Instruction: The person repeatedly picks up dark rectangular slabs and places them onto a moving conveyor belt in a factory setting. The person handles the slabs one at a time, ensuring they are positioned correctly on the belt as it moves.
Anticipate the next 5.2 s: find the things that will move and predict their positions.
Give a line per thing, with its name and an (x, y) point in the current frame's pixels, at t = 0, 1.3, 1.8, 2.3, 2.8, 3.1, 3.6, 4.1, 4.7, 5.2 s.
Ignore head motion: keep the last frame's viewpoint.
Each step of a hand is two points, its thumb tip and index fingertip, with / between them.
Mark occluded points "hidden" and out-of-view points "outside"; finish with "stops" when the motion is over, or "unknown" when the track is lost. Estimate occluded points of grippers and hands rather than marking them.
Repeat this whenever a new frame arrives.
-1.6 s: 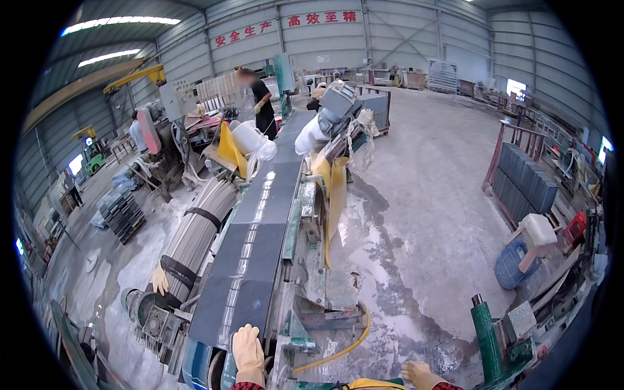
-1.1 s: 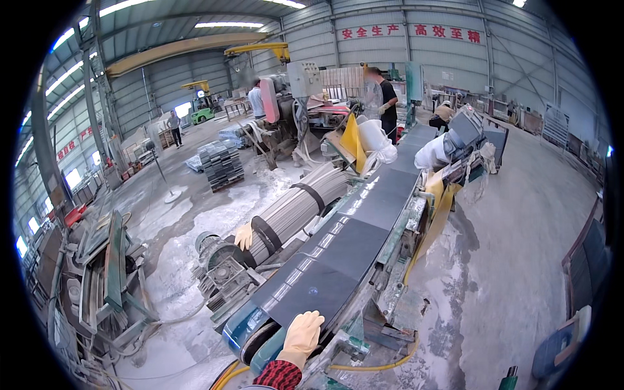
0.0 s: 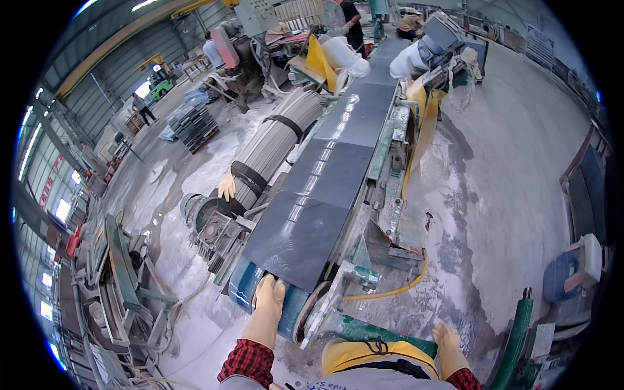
dark rectangular stone slab: (294, 238) (279, 242) (455, 379) outside outside outside outside outside outside outside
left hand: (270, 276)/(268, 274) (239, 264)/(255, 240) (429, 365)/(436, 354) outside outside outside outside outside outside outside
right hand: (444, 323)/(441, 323) (417, 323)/(410, 319) outside outside outside outside unknown

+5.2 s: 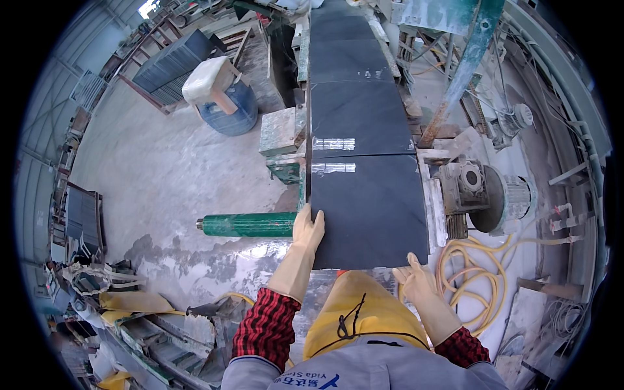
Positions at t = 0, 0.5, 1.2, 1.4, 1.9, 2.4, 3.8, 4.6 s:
dark rectangular stone slab: (369, 211) (368, 205) (369, 201) (368, 201) (353, 203) (353, 203) (353, 203) hidden
left hand: (319, 211)/(315, 206) (323, 208)/(319, 201) (324, 204)/(317, 198) (324, 203)/(316, 198) (290, 227)/(293, 220) (234, 349)/(235, 342) outside outside
right hand: (410, 258)/(408, 258) (412, 254)/(409, 250) (411, 248)/(412, 248) (411, 247)/(410, 246) (409, 254)/(402, 256) (342, 242)/(338, 238) (282, 308)/(278, 307) (219, 328)/(217, 327)

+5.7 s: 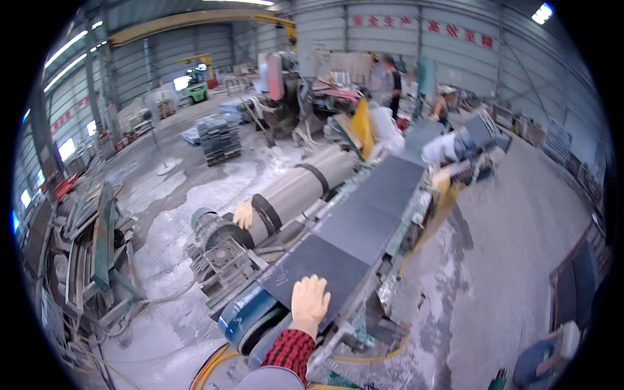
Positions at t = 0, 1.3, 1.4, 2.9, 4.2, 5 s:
dark rectangular stone slab: (315, 276) (315, 276) (315, 276) (315, 276) (315, 276) (292, 301)
left hand: (330, 294)/(325, 283) (321, 300)/(319, 290) (321, 300)/(319, 290) (313, 308)/(313, 297) (308, 315)/(308, 304) (279, 285)/(276, 271)

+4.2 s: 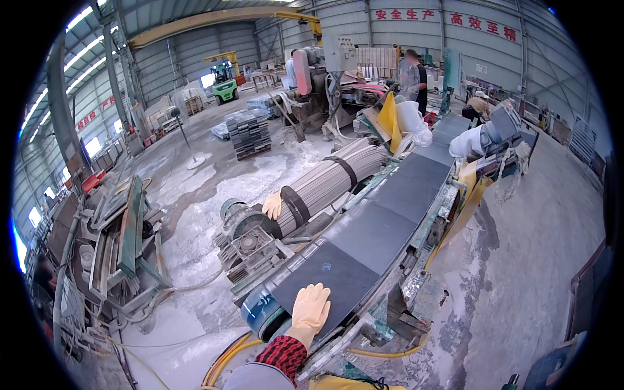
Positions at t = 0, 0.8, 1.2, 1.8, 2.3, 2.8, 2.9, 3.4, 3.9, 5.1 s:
dark rectangular stone slab: (325, 287) (336, 287) hidden hidden hidden hidden hidden outside hidden hidden
left hand: (328, 304)/(329, 293) (302, 273)/(300, 260) (291, 274)/(290, 261) (303, 301)/(302, 289) (300, 284)/(304, 281) (275, 270)/(286, 272) (280, 268)/(292, 270) (394, 367)/(401, 351) unknown
right hand: outside outside outside outside/(405, 389) (407, 388)/(406, 385) (400, 382)/(400, 378) (401, 381)/(402, 375) outside unknown

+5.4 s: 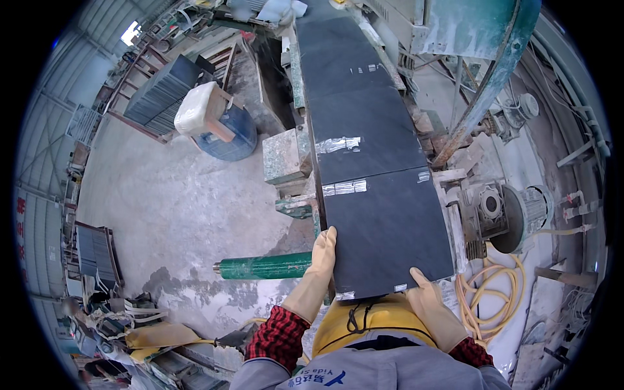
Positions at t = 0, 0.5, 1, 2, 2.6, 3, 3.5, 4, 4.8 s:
dark rectangular stone slab: (387, 234) (392, 223) (401, 256) (322, 327) (322, 327) (322, 327) hidden hidden hidden
left hand: (329, 228)/(339, 234) (330, 213)/(324, 225) (285, 296)/(292, 298) outside outside outside outside outside outside
right hand: (406, 288)/(410, 270) (409, 267)/(397, 289) (374, 281)/(374, 278) (365, 303)/(361, 298) (285, 351)/(282, 349) (283, 363)/(280, 361) (266, 367)/(263, 365) (294, 329)/(297, 322) (261, 348)/(260, 343)

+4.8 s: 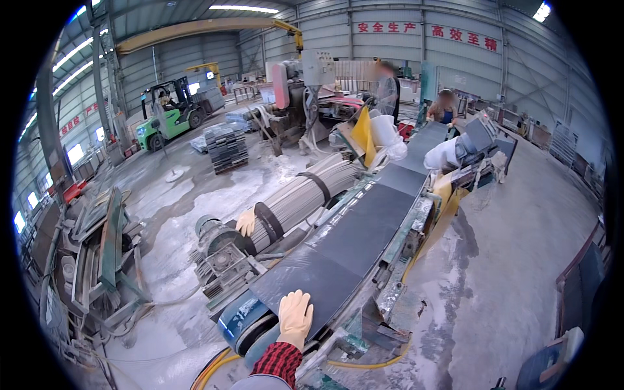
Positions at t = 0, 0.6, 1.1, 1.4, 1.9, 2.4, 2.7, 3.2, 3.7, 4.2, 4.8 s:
right hand: (425, 387)/(426, 385) (424, 386)/(424, 384) (421, 387)/(422, 385) (422, 389)/(422, 386) (418, 389)/(418, 386) (417, 389)/(416, 386) (414, 389)/(414, 386) (408, 389)/(407, 385) outside outside outside

